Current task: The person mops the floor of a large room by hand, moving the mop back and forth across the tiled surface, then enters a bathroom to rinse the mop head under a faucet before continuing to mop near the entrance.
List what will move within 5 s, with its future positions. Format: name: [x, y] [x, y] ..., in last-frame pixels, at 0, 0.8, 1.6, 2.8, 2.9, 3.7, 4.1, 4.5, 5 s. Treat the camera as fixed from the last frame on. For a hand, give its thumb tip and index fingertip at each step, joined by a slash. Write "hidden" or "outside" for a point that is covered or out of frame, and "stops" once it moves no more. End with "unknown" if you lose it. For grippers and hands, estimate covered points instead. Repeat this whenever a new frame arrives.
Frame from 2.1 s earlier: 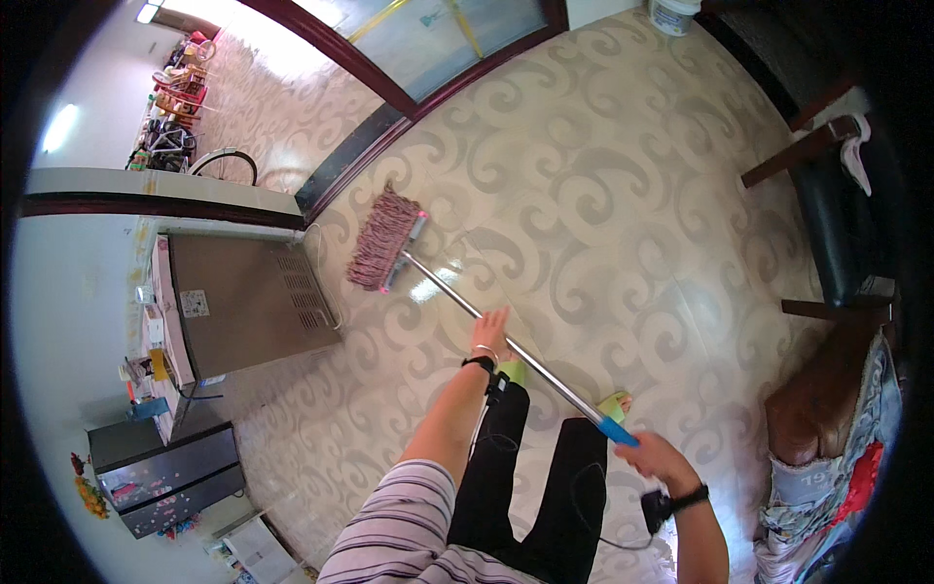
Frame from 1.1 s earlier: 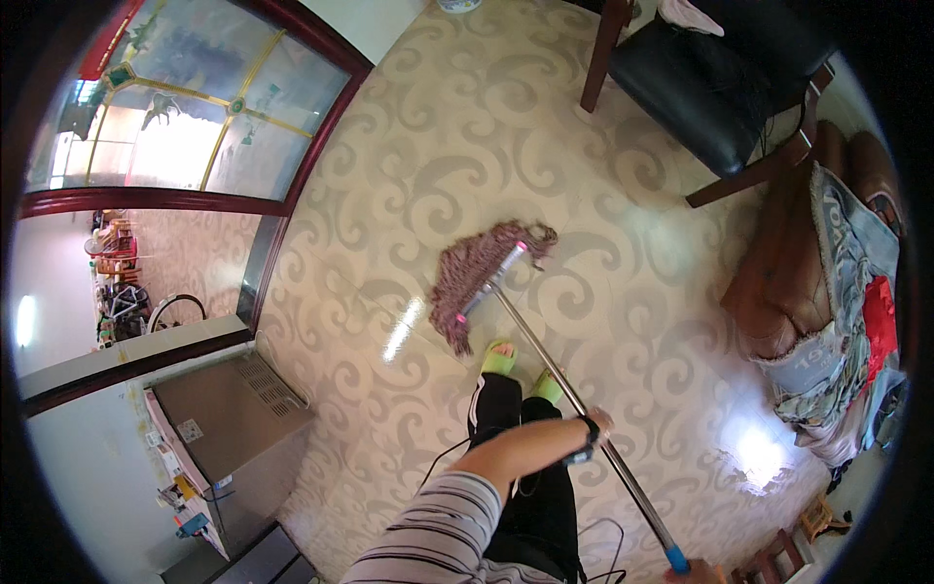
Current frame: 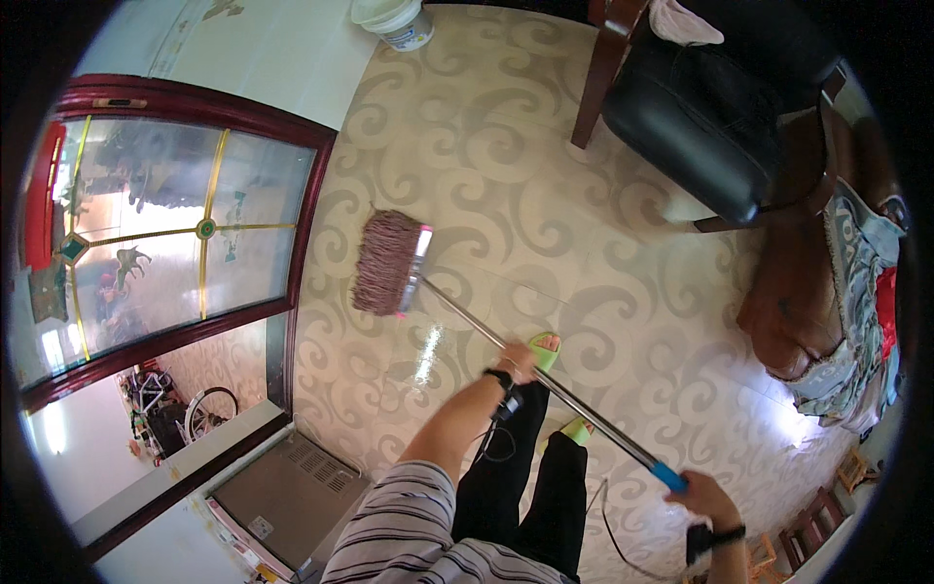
string mop with steel pole and blue grip: [407, 272] [493, 188] [549, 204] [730, 395] [734, 391] [738, 254] [749, 269] [762, 381] [770, 463]
left hand: [530, 370]/[526, 366] [552, 362]/[552, 357] [534, 316]/[545, 286] [656, 502]/[657, 500] [656, 495]/[657, 491] [679, 276]/[696, 268] [682, 312]/[689, 311] [658, 441]/[663, 439] [692, 481]/[700, 478]
right hand: [666, 500]/[679, 488] [599, 539]/[612, 551] [605, 441]/[607, 448] outside outside [674, 394]/[662, 398] [684, 410]/[675, 425] [669, 539]/[663, 547] [726, 557]/[721, 562]

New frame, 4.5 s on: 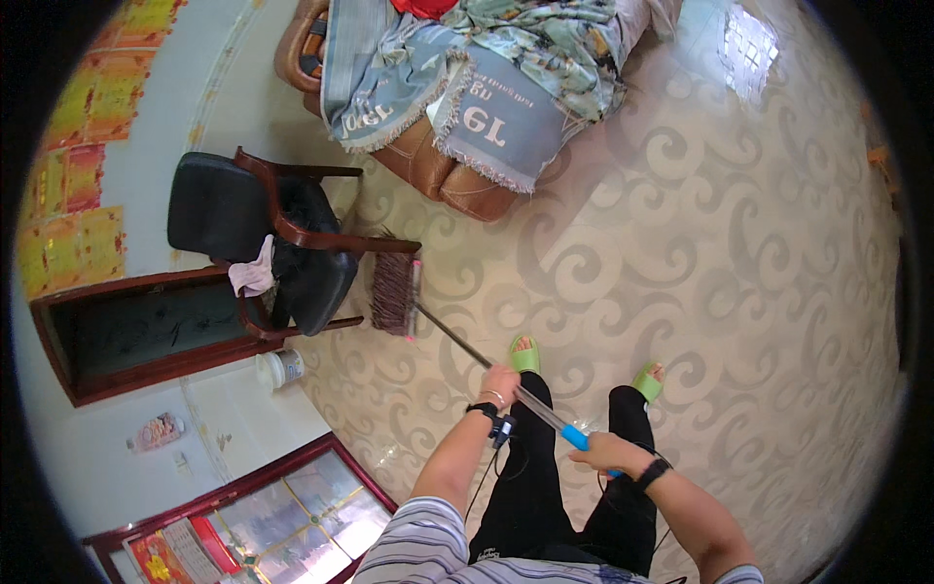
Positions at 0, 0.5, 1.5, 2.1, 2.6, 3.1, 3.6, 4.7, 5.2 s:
string mop with steel pole and blue grip: [406, 296] [470, 299] [654, 111] [772, 6] [785, 35] [738, 228] [577, 524] [793, 248] [783, 262]
left hand: [507, 385]/[507, 379] [588, 356]/[591, 342] [714, 194]/[715, 190] unknown
right hand: [563, 453]/[588, 461] [709, 364]/[711, 379] unknown

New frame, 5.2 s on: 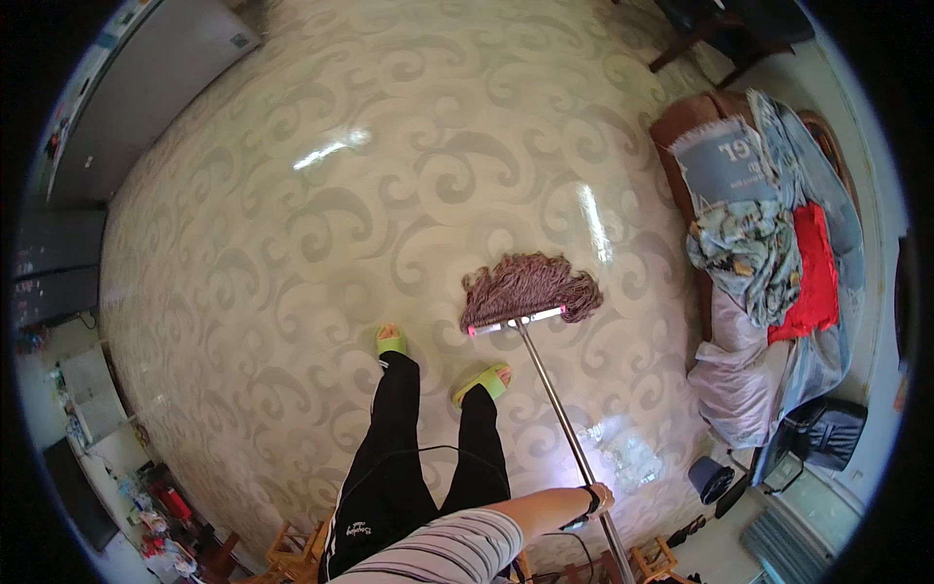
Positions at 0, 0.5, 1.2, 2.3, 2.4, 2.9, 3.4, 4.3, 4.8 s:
string mop with steel pole and blue grip: [520, 311] [336, 133] [239, 172] [392, 418] [367, 424] [264, 503] [313, 536] [453, 566] [469, 571]
left hand: [591, 518]/[595, 508] [463, 270]/[463, 269] [354, 262]/[356, 260] [589, 450]/[586, 442] [551, 449]/[549, 442] [346, 474]/[345, 469] [392, 488]/[392, 483] [565, 502]/[557, 503] [549, 526]/[549, 524]
right hand: outside [499, 444]/[517, 444] [401, 358]/[421, 362] [723, 517]/[736, 507] [691, 515]/[706, 506] [420, 538]/[429, 533] [476, 542]/[481, 529] [656, 572]/[647, 556] [628, 579]/[625, 568]

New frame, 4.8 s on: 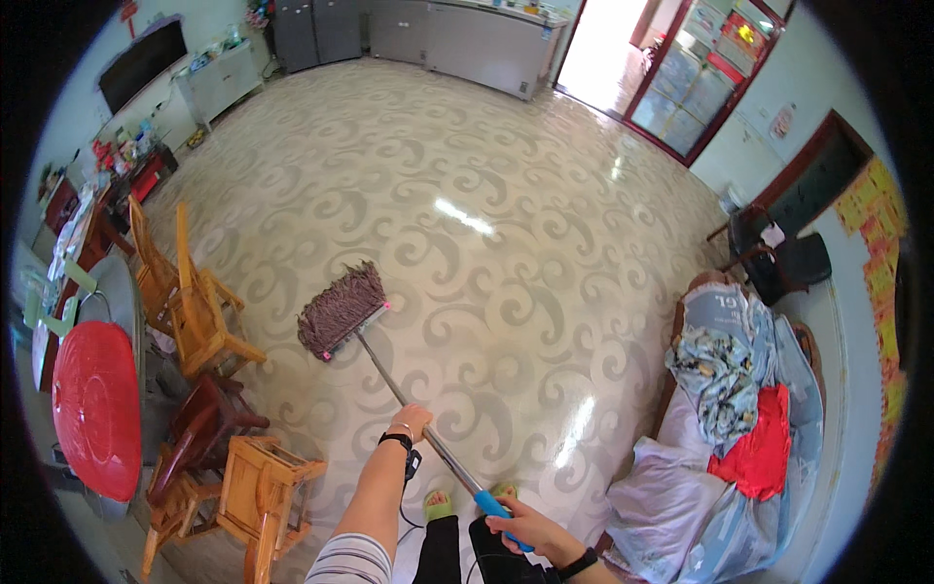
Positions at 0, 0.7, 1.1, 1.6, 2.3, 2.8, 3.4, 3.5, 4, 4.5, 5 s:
string mop with steel pole and blue grip: [352, 321] [441, 478] [519, 578] [522, 557] [546, 416] [551, 538] outside outside [562, 577] [648, 487] [620, 536]
left hand: [423, 429]/[425, 426] [479, 572]/[474, 567] outside outside [477, 550]/[498, 532] outside/[512, 575] outside outside outside outside/[563, 578] outside
right hand: [491, 521]/[490, 511] outside unknown

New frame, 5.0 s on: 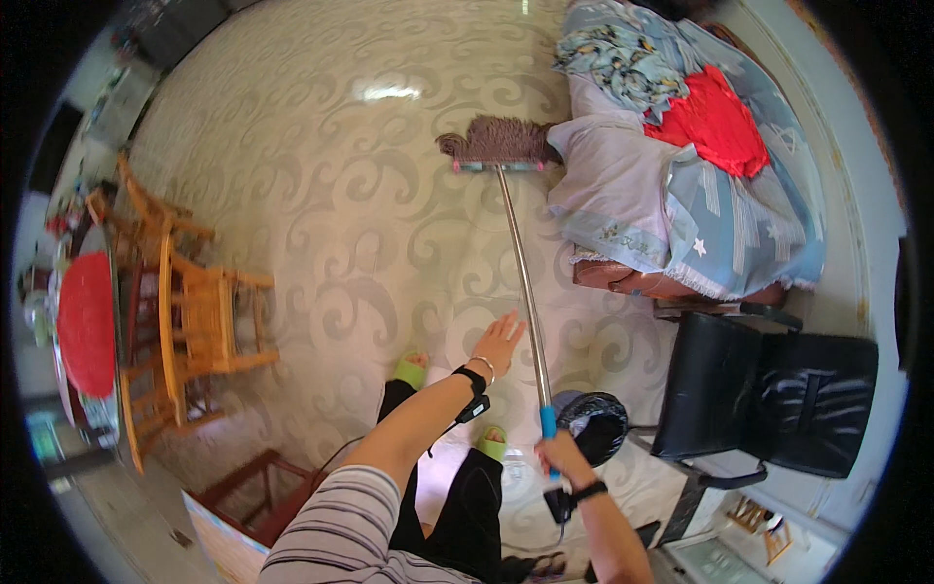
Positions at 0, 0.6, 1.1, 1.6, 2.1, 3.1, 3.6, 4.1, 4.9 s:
string mop with steel pole and blue grip: [499, 156] [432, 383] [298, 455] [249, 486] [344, 506] outside [627, 570] [689, 548] [718, 558]
left hand: [505, 356]/[523, 322] [591, 489]/[586, 481] [452, 476]/[445, 467] [360, 453]/[352, 448] [455, 434]/[449, 431] [510, 559]/[509, 554] [538, 576]/[541, 574] [600, 537]/[601, 537] [630, 582]/[629, 581]
right hand: [538, 447]/[540, 457] [690, 583]/[695, 583] [591, 536]/[602, 538] [455, 515]/[456, 516] [626, 422]/[633, 406] outside outside outside outside

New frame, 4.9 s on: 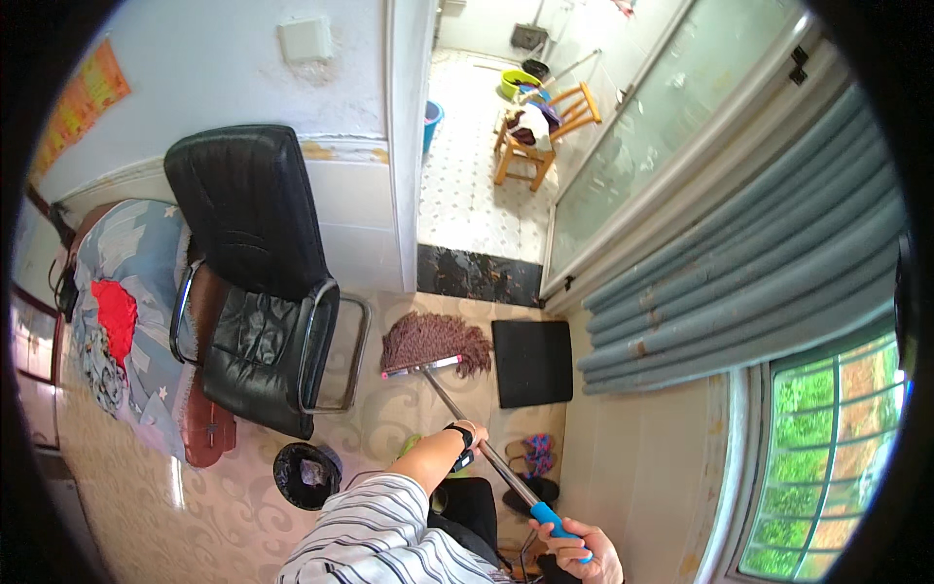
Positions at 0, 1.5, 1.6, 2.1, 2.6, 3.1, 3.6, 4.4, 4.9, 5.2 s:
string mop with steel pole and blue grip: [423, 359] [380, 574] [381, 577] [397, 550] [439, 364] [497, 233] [483, 201] [489, 112] [484, 80] [486, 64]
left hand: [478, 449]/[479, 447] [463, 506]/[449, 511] [463, 507]/[451, 513] [464, 461]/[450, 466] [512, 339]/[492, 345] [551, 286]/[528, 275] [528, 282]/[518, 271] [526, 168]/[523, 171] [522, 122]/[519, 124] [519, 101]/[515, 102]
right hand: [574, 522]/[544, 525] [509, 525]/[510, 518] [492, 524]/[502, 522] [496, 440]/[500, 460] [588, 303]/[594, 312] [602, 287]/[608, 285] [565, 275]/[570, 274] [525, 151]/[530, 153] [519, 106]/[523, 108] [515, 84]/[517, 85]

